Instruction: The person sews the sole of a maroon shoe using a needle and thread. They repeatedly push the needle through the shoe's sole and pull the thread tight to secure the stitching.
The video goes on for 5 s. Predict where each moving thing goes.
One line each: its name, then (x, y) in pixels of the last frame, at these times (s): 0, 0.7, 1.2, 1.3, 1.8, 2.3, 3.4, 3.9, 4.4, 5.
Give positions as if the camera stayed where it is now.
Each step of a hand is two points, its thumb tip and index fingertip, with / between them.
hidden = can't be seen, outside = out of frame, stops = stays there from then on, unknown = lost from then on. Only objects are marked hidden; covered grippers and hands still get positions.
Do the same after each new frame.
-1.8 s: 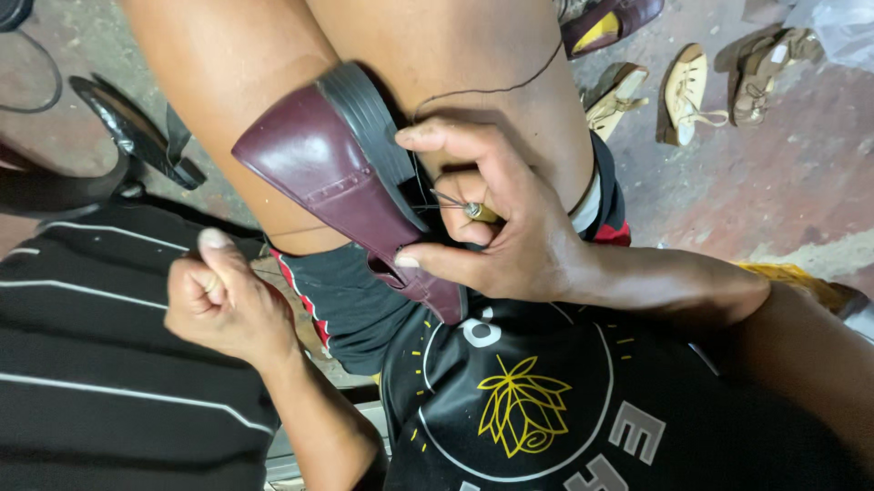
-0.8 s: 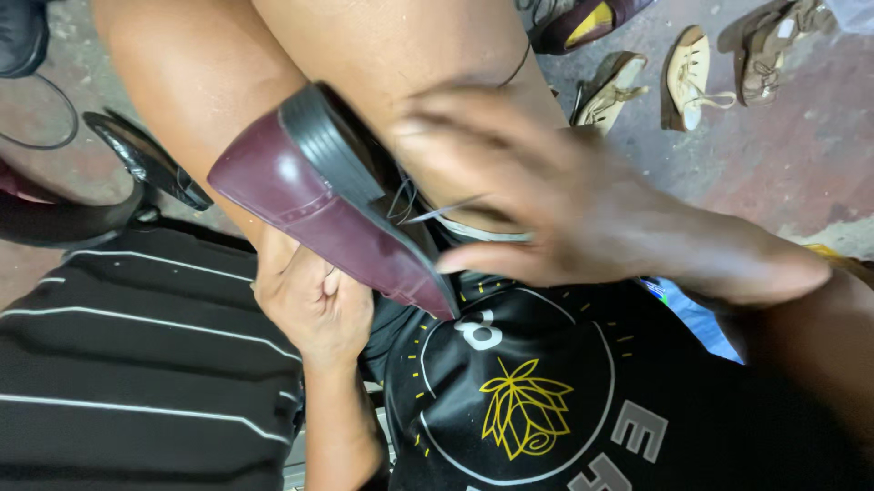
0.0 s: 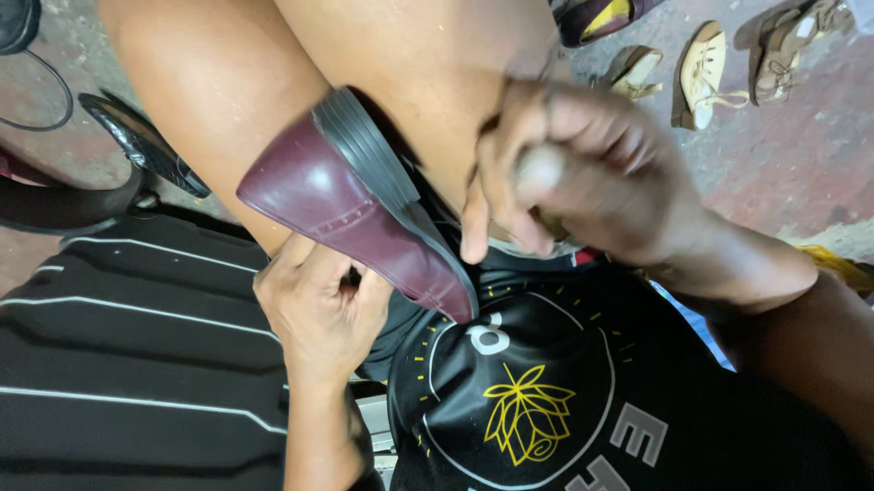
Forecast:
maroon leather shoe: (358, 202) (358, 191) (350, 246) (351, 246) (362, 223) (352, 223) (358, 213) stops
yellow-handled sewing awl: (541, 205) (526, 163) (404, 272) (397, 267) (419, 236) (408, 241) (445, 215) (444, 217) (410, 229) (408, 233)
dark sewing thread: (544, 93) (537, 103) (511, 139) (509, 144) (526, 122) (517, 121) (530, 89) (532, 81) (531, 88) (517, 105)
left hand: (385, 241)/(371, 242) (398, 254)/(373, 244) (335, 279)/(336, 244) (338, 279)/(336, 239) (344, 284)/(343, 241) (378, 254)/(354, 235) (328, 264)/(312, 267) (219, 291)/(218, 270) (348, 248)/(345, 233) (343, 254)/(343, 247)
right hand: (516, 178)/(521, 206) (522, 169)/(504, 198) (452, 275)/(422, 262) (438, 274)/(405, 258) (457, 243)/(417, 227) (436, 244)/(413, 230) (438, 224)/(417, 217) (442, 228)/(420, 222) (438, 234)/(417, 221) (407, 263)/(440, 225)

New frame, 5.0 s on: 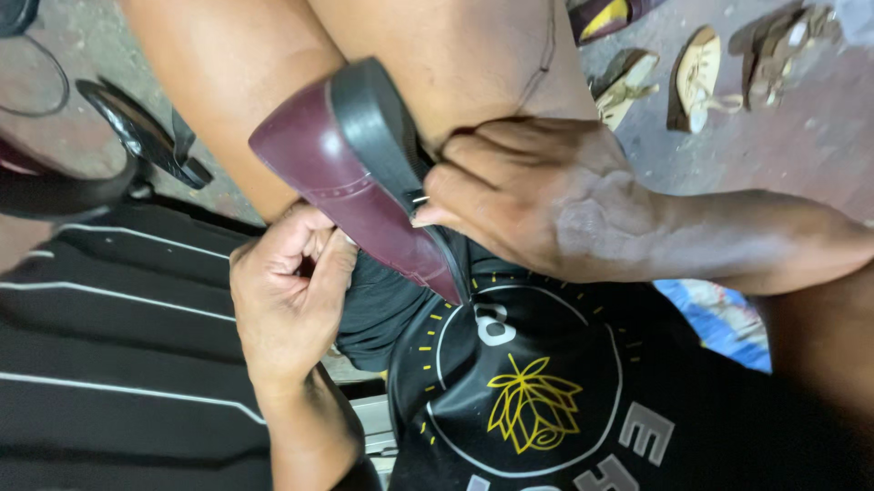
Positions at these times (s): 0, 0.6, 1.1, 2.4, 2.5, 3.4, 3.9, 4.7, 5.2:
maroon leather shoe: (366, 180) (366, 177) (360, 172) (351, 159) (349, 147) (374, 171) (363, 177) (357, 169) (348, 176)
yellow-handled sewing awl: (423, 199) (504, 189) (517, 219) (493, 233) (492, 231) (481, 212) (475, 202) (497, 212) (449, 194)
dark sewing thread: (539, 75) (512, 137) (559, 76) (567, 121) (569, 114) (524, 64) (524, 68) (526, 63) (540, 67)
left hand: (352, 225)/(352, 218) (373, 223)/(299, 217) (375, 243)/(340, 227) (455, 244)/(419, 166) (457, 232)/(403, 155) (357, 234)/(300, 207) (386, 233)/(368, 258) (376, 216)/(358, 223) (344, 202)/(325, 268)
right hand: (420, 231)/(456, 192) (515, 187)/(588, 166) (457, 295)/(434, 192) (461, 253)/(458, 232) (449, 215)/(438, 195) (488, 206)/(461, 128) (411, 258)/(423, 104) (481, 277)/(486, 115) (459, 220)/(474, 185)

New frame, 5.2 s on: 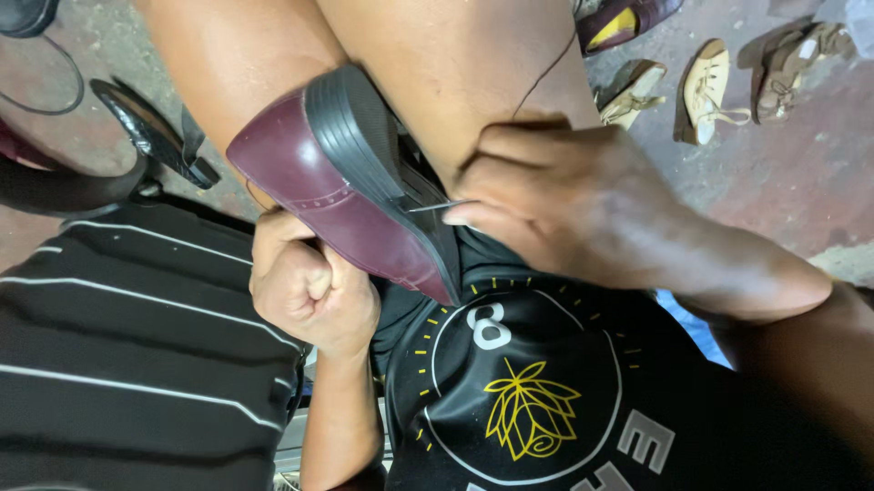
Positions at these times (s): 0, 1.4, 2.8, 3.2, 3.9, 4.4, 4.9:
maroon leather shoe: (348, 185) (342, 189) (389, 226) (384, 227) (396, 219) (378, 224) (373, 218)
yellow-handled sewing awl: (448, 205) (553, 102) (430, 226) (418, 229) (481, 199) (457, 204) (412, 211)
dark sewing thread: (541, 79) (505, 110) (553, 92) (555, 101) (579, 81) (558, 80) (555, 83)
left hand: (344, 211)/(325, 277) (352, 220)/(335, 196) (402, 245)/(371, 208) (386, 249)/(367, 223) (349, 250)/(335, 243) (329, 229)/(351, 221) (364, 232)/(366, 224)
right hand: (458, 231)/(473, 196) (580, 122)/(532, 110) (460, 229)/(448, 215) (439, 236)/(443, 222) (461, 208)/(444, 200) (447, 217)/(433, 208) (437, 223)/(430, 201)

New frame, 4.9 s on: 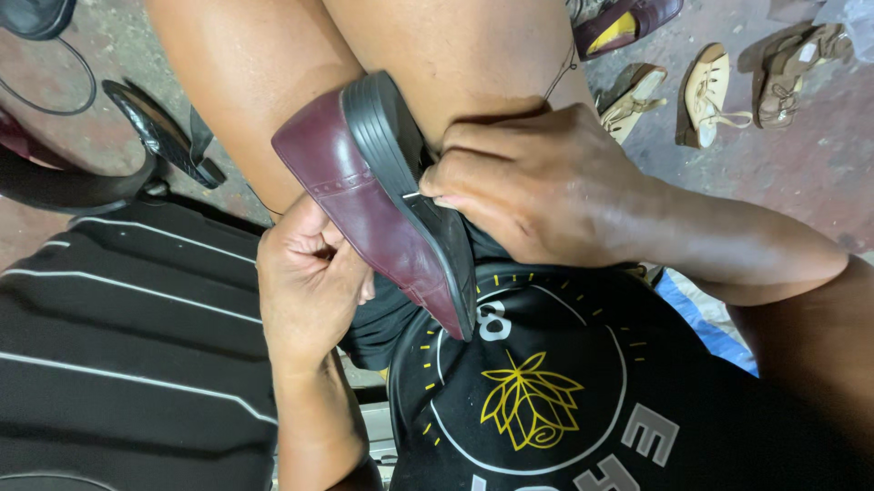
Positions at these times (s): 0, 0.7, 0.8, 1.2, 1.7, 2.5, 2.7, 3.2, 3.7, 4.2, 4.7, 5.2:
maroon leather shoe: (382, 202) (385, 198) (379, 196) (371, 167) (381, 189) (381, 194) (370, 181) (396, 186) (393, 190) (384, 187) (376, 195) (378, 195)
yellow-handled sewing awl: (421, 194) (464, 172) (512, 135) (486, 208) (470, 208) (511, 235) (529, 225) (498, 217) (471, 210) (488, 201) (478, 200) (482, 209)
dark sewing thread: (560, 75) (445, 181) (483, 163) (523, 151) (570, 109) (555, 118) (556, 107) (494, 101) (504, 80) (507, 79) (504, 93) (506, 87)
left hand: (373, 217)/(375, 210) (400, 222)/(358, 214) (396, 223)/(347, 215) (452, 213)/(437, 200) (333, 256)/(302, 229) (364, 237)/(353, 205) (437, 240)/(429, 168) (474, 239)/(398, 117) (460, 223)/(365, 108) (365, 218)/(346, 206) (261, 257)/(270, 310) (343, 239)/(312, 228)
right hand: (445, 206)/(439, 184) (471, 179)/(561, 143) (508, 161)/(594, 137) (499, 230)/(557, 184) (448, 198)/(437, 154) (492, 260)/(492, 254) (488, 257)/(483, 239) (568, 114)/(567, 86) (495, 203)/(466, 148) (445, 265)/(448, 136) (413, 246)/(423, 117) (447, 274)/(474, 95)

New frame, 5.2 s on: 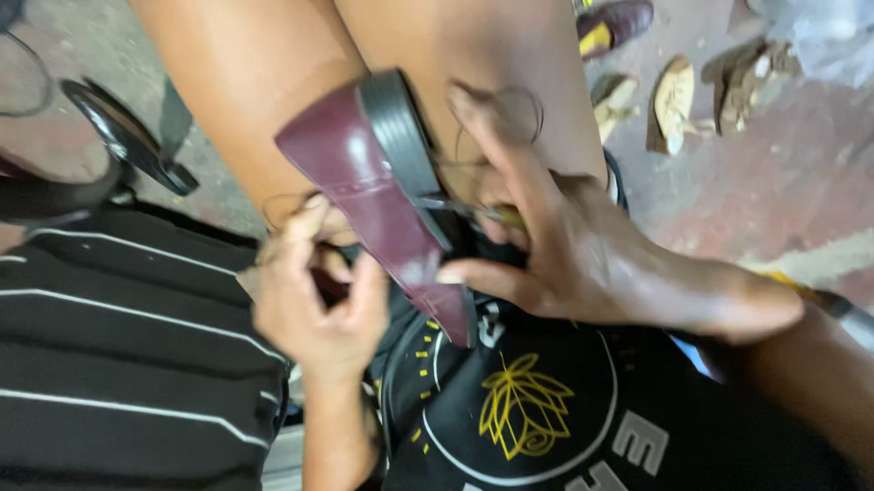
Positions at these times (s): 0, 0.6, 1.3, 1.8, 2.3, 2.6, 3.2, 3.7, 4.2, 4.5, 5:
maroon leather shoe: (382, 202) (384, 210) (387, 207) (390, 187) (374, 245) (372, 245) (374, 203) (373, 199) (384, 200) (386, 205) (383, 199)
yellow-handled sewing awl: (492, 214) (455, 221) (543, 136) (530, 92) (462, 251) (415, 260) (437, 213) (422, 212) (436, 207) (440, 202) (457, 197)
dark sewing thread: (512, 91) (442, 216) (455, 195) (492, 125) (501, 29) (499, 32) (492, 29) (473, 34) (457, 37) (461, 48) (458, 44)
left hand: (343, 248)/(312, 238) (375, 215)/(356, 269) (385, 215)/(363, 243) (404, 232)/(378, 219) (325, 260)/(324, 199) (329, 260)/(332, 208) (356, 258)/(359, 216) (391, 224)/(370, 206) (188, 267)/(170, 253) (355, 240)/(331, 227) (307, 242)/(319, 236)
right hand: (455, 281)/(484, 100) (455, 230)/(477, 194) (524, 161)/(540, 179) (547, 116)/(525, 143) (503, 251)/(481, 225) (462, 268)/(431, 245) (477, 222)/(445, 203) (448, 220)/(435, 199) (445, 212)/(436, 201) (451, 207)/(446, 199) (453, 207)/(446, 197)

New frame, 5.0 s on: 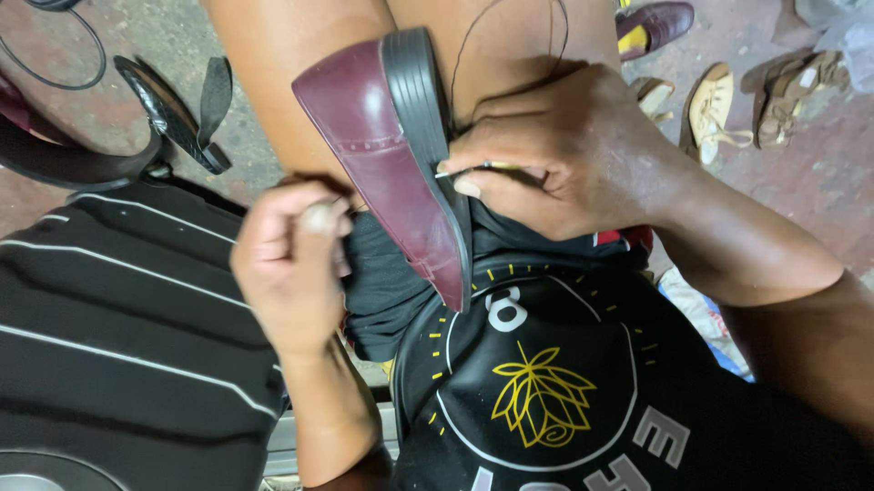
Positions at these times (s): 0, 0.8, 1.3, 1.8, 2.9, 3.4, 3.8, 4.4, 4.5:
maroon leather shoe: (396, 164) (383, 154) (383, 153) (386, 148) (387, 146) (398, 144) (380, 133) (391, 138) (389, 134)
yellow-handled sewing awl: (471, 168) (434, 170) (437, 171) (541, 161) (521, 246) (539, 80) hidden hidden hidden
dark sewing thread: (485, 11) (465, 14) outside outside (597, 107) (502, 109) (326, 187) (521, 93) (542, 76)
left hand: (318, 205)/(330, 201) (377, 194)/(378, 195) (374, 207)/(372, 190) (395, 188)/(341, 196) (415, 214)/(397, 160) (462, 224)/(365, 137) (435, 203)/(381, 137) (495, 212)/(416, 115) (498, 209)/(414, 114)
right hand: (466, 178)/(460, 166) (442, 180)/(437, 160) (440, 195)/(512, 160) (534, 173)/(611, 155) (515, 240)/(537, 215) (612, 66)/(615, 51) (668, 205)/(687, 192) (589, 114)/(605, 75) (649, 92)/(668, 53)

